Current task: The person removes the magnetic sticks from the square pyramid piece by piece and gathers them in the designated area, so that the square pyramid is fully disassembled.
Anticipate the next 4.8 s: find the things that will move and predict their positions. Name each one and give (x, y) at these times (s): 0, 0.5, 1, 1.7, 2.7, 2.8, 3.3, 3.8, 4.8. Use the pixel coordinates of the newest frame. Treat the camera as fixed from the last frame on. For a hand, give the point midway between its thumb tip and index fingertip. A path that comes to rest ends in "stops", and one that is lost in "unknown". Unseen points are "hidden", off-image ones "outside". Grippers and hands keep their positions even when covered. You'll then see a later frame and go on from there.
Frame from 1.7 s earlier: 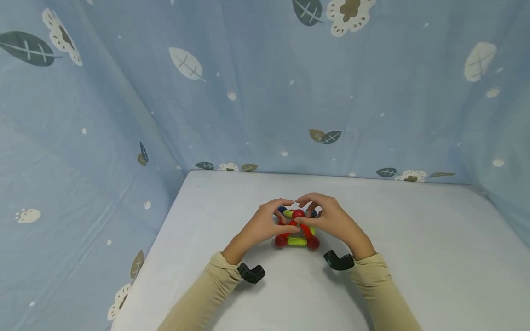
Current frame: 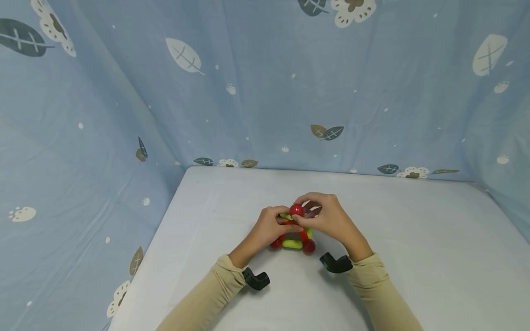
red magnetic ball: (296, 211) (324, 193) (326, 196) (325, 196) (330, 199) stops
red magnetic stick: (289, 224) (289, 224) (289, 224) (289, 224) (289, 224) (289, 224) (285, 227) (285, 227) (250, 209)
left hand: (299, 224) (301, 222) (300, 221) (300, 221) (300, 221) (299, 221) (284, 231) (284, 234) (246, 213)
right hand: (293, 214) (321, 194) (325, 195) (325, 196) (304, 215) stops

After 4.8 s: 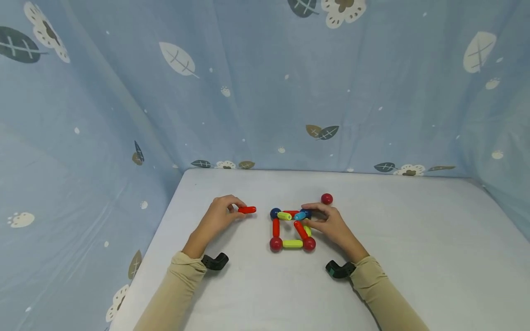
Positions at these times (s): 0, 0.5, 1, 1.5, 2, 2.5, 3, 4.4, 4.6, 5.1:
yellow-green magnetic stick: (284, 216) (284, 216) (284, 216) (284, 216) (284, 218) (284, 218) (282, 214) (235, 210) (220, 210) (214, 215)
left hand: (244, 214) (233, 213) (234, 213) (245, 212) (284, 221) (282, 221) (281, 219) (231, 214) (217, 214) (210, 217)

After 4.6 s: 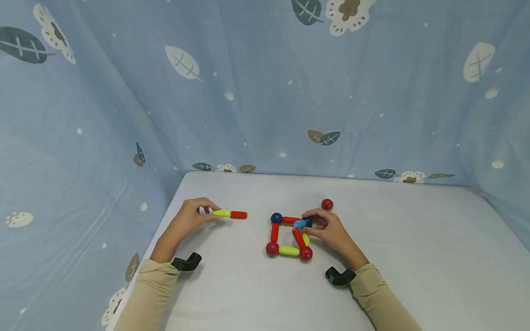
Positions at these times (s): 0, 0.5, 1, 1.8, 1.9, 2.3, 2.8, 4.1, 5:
left hand: (217, 217) (210, 220) (210, 220) (239, 215) (253, 219) (291, 221) (298, 225) (299, 225) (293, 223)

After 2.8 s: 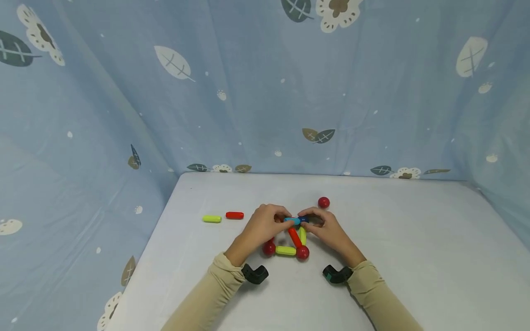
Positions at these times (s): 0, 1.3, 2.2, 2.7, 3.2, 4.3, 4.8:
light blue magnetic stick: (292, 222) (292, 221) (289, 219) (266, 216) (227, 227) (217, 232) (217, 230)
left hand: (293, 224) (295, 224) (289, 222) (263, 219) (222, 229) (210, 235) (214, 233)

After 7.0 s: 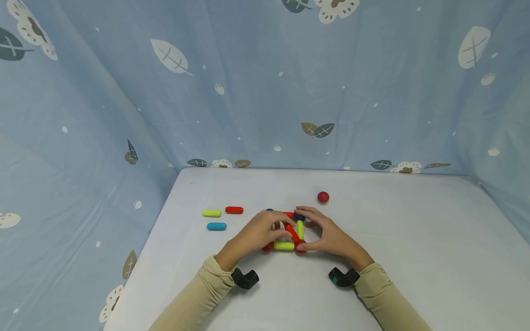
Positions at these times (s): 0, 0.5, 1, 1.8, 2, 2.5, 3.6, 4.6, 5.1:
red magnetic stick: (292, 233) (284, 218) (253, 215) (241, 218) stops
red magnetic stick: (289, 215) (289, 215) (289, 215) (289, 215) (289, 215) (289, 215) (285, 223) (288, 228) (284, 224)
magnetic stick-and-ball frame: (285, 232) (284, 232) (285, 232) (284, 231) (284, 232) (284, 232) (284, 240) (286, 246) (285, 245)
left hand: (292, 233) (281, 222) (251, 219) (236, 221) (236, 222) (234, 222) (284, 226) (284, 232) (281, 228)

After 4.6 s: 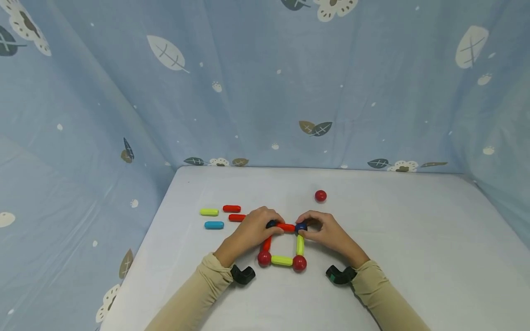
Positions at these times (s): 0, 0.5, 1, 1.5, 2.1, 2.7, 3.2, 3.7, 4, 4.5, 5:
red magnetic stick: (286, 227) (282, 223) (282, 218) (279, 213) (256, 206) (255, 209) stops
left hand: (282, 231) (279, 227) (279, 222) (275, 218) (253, 210) (252, 212) (251, 211) (260, 232) (262, 251) (273, 238) (280, 236)

